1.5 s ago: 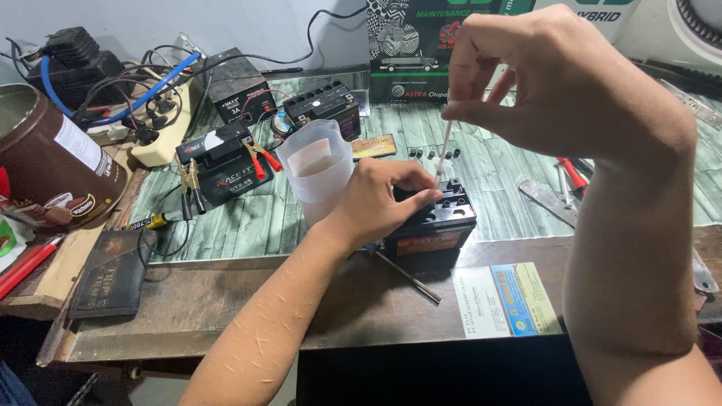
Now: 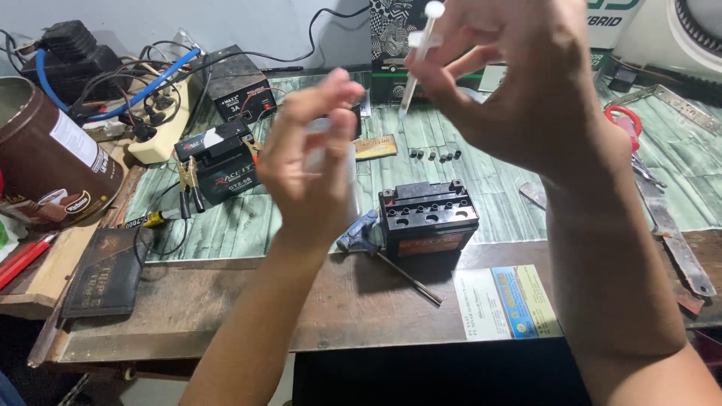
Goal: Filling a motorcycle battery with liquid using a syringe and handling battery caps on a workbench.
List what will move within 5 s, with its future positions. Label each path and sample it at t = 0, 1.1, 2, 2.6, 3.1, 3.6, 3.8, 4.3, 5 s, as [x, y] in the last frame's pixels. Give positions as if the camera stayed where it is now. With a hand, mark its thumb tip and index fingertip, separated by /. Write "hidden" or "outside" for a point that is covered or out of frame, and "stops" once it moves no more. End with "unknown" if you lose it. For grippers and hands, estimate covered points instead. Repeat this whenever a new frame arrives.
thin clear plastic syringe: [419, 62] [452, 25] [426, 132] [484, 102] hidden hidden hidden hidden hidden
black motorcycle battery with orange label: [429, 220] [429, 220] [429, 220] [429, 220] [429, 220] [429, 223] [444, 224] stops
left hand: [341, 115]/[353, 95] [341, 158]/[299, 109] [367, 173]/[312, 111] [355, 170]/[283, 133] [352, 175]/[291, 148] [342, 176]/[289, 149] [349, 202]/[305, 187] [430, 244]/[418, 208] [428, 239]/[414, 201]
right hand: [409, 59]/[429, 53] outside [452, 118]/[466, 107] [504, 83]/[514, 76] [555, 98]/[528, 92] [439, 258]/[441, 199] [462, 258]/[445, 190] [465, 160]/[461, 149] [472, 156]/[474, 162]

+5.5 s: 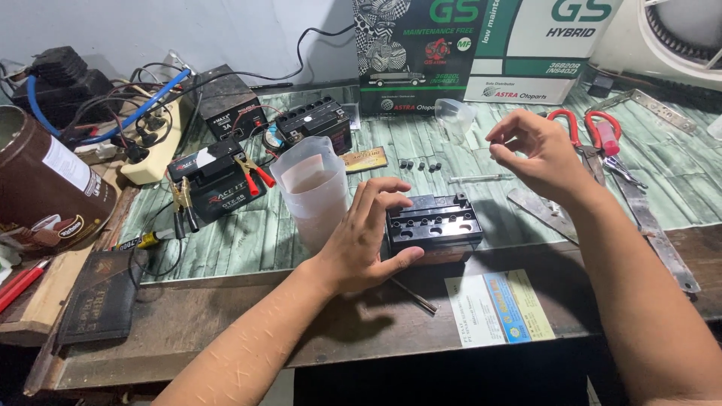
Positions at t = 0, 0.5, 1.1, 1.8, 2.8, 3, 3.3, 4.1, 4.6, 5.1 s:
small black rubber cap: [493, 143] [472, 199] [451, 210] [459, 218] hidden hidden hidden hidden hidden hidden
small black rubber cap: [439, 166] [439, 166] [439, 166] [439, 166] [439, 166] [439, 166] [439, 167] [470, 213] [465, 216] [461, 217]
left hand: [419, 251]/[412, 204] [427, 253]/[419, 210] [429, 255]/[427, 216] [428, 254]/[427, 215] [424, 252]/[422, 206] stops
right hand: [489, 150]/[490, 137] [475, 200]/[469, 191] [457, 213]/[450, 204] [465, 225]/[468, 228] [458, 158]/[459, 149] [443, 169]/[444, 161] [440, 174]/[441, 168] [470, 215]/[475, 202] [474, 215]/[478, 210] [469, 222]/[475, 217]

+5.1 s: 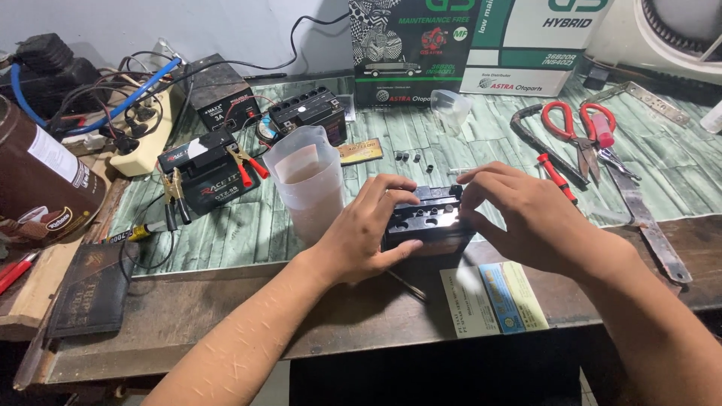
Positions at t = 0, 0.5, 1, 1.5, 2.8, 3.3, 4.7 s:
small black rubber cap: [416, 158] [415, 157] [457, 144] [432, 204] hidden hidden hidden
left hand: [421, 243]/[415, 202] [416, 245]/[415, 203] [418, 244]/[417, 202] [418, 242]/[416, 201] [415, 245]/[413, 205] [414, 245]/[412, 204] [407, 203]/[412, 200]
right hand: [465, 213]/[472, 208] [416, 163]/[410, 152] [460, 143]/[468, 130] [438, 209]/[444, 202] [412, 160]/[402, 146] [412, 178]/[412, 176] [409, 207]/[410, 188]

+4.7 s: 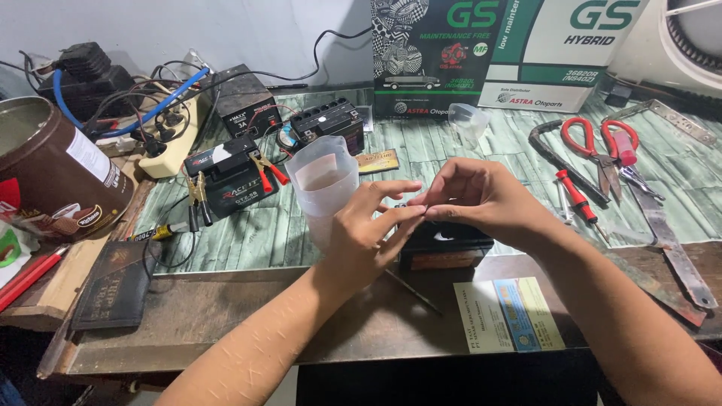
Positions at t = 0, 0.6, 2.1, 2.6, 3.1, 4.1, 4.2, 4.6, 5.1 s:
small black rubber cap: hidden [439, 205] [426, 211] [428, 221] [431, 218] hidden hidden hidden hidden
small black rubber cap: hidden [418, 223] [413, 223] [412, 228] [403, 229] [409, 225] [408, 226] hidden hidden
left hand: [421, 213]/[425, 210] [420, 224]/[416, 222] [410, 225]/[409, 228] [406, 233]/[404, 233] [395, 229]/[404, 230] [392, 229]/[403, 233] [395, 237]/[398, 236] [390, 239]/[398, 233] [414, 262]/[398, 230]
right hand: [422, 218]/[424, 199] [442, 204]/[454, 188] [434, 206]/[429, 200] [430, 227]/[438, 224] [434, 227]/[445, 232] [430, 228]/[431, 216] [430, 226]/[431, 216] [504, 127]/[506, 141] [442, 188]/[442, 182]

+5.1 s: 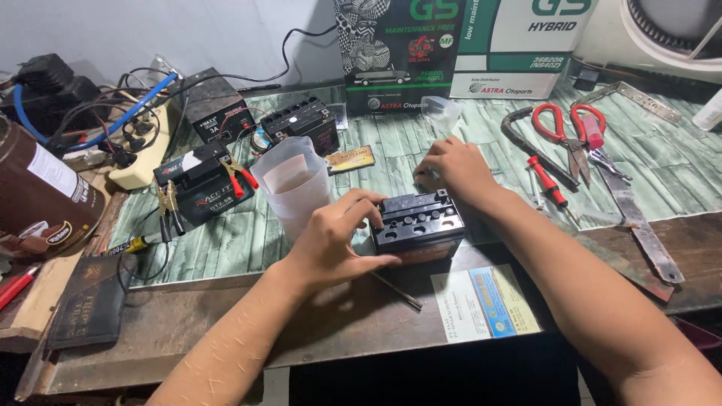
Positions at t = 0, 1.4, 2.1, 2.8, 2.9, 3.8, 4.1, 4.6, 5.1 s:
yellow battery cover strip: [351, 159] [351, 159] [351, 159] [382, 147] [394, 133] [407, 219] [407, 222] [424, 221] [430, 221]
small black rubber cap: [420, 177] [385, 218] hidden hidden hidden hidden hidden hidden hidden
left hand: [395, 254]/[377, 224] [396, 254]/[380, 221] [400, 254]/[382, 222] [392, 260]/[380, 208] [394, 259]/[380, 201] [395, 261]/[377, 188] [406, 255]/[404, 199] [412, 264]/[423, 217] [417, 255]/[418, 201]
right hand: [423, 180]/[423, 173] [401, 219]/[402, 222] [398, 179]/[406, 183] [399, 155]/[397, 145] [413, 147]/[409, 135] [442, 222]/[429, 224] [440, 227]/[443, 227] [454, 221]/[451, 221] [433, 260]/[418, 198]

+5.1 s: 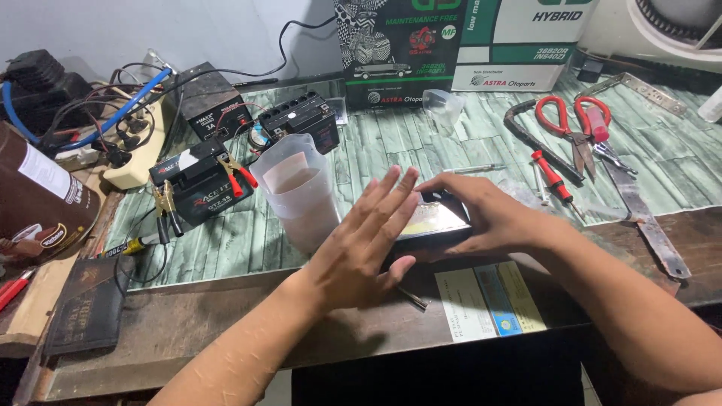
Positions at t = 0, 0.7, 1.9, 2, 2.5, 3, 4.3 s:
black motorcycle battery with orange label: [426, 223] [512, 129] [480, 113] [479, 113] stops
black motorcycle battery with six round wells: [299, 122] [299, 122] [299, 122] [299, 122] [299, 122] [306, 125] [427, 225]
yellow battery cover strip: [429, 219] [527, 110] [485, 94] stops
left hand: [417, 253]/[417, 199] [411, 258]/[404, 201] [416, 265]/[419, 213] [418, 264]/[419, 212] [414, 264]/[413, 214] [411, 260]/[413, 208] [418, 262]/[390, 187]
right hand: [433, 257]/[416, 195] [509, 141]/[551, 107] [472, 120]/[509, 94] [474, 120]/[509, 91] [332, 153]/[323, 68] [331, 143]/[317, 100] [449, 259]/[438, 200]

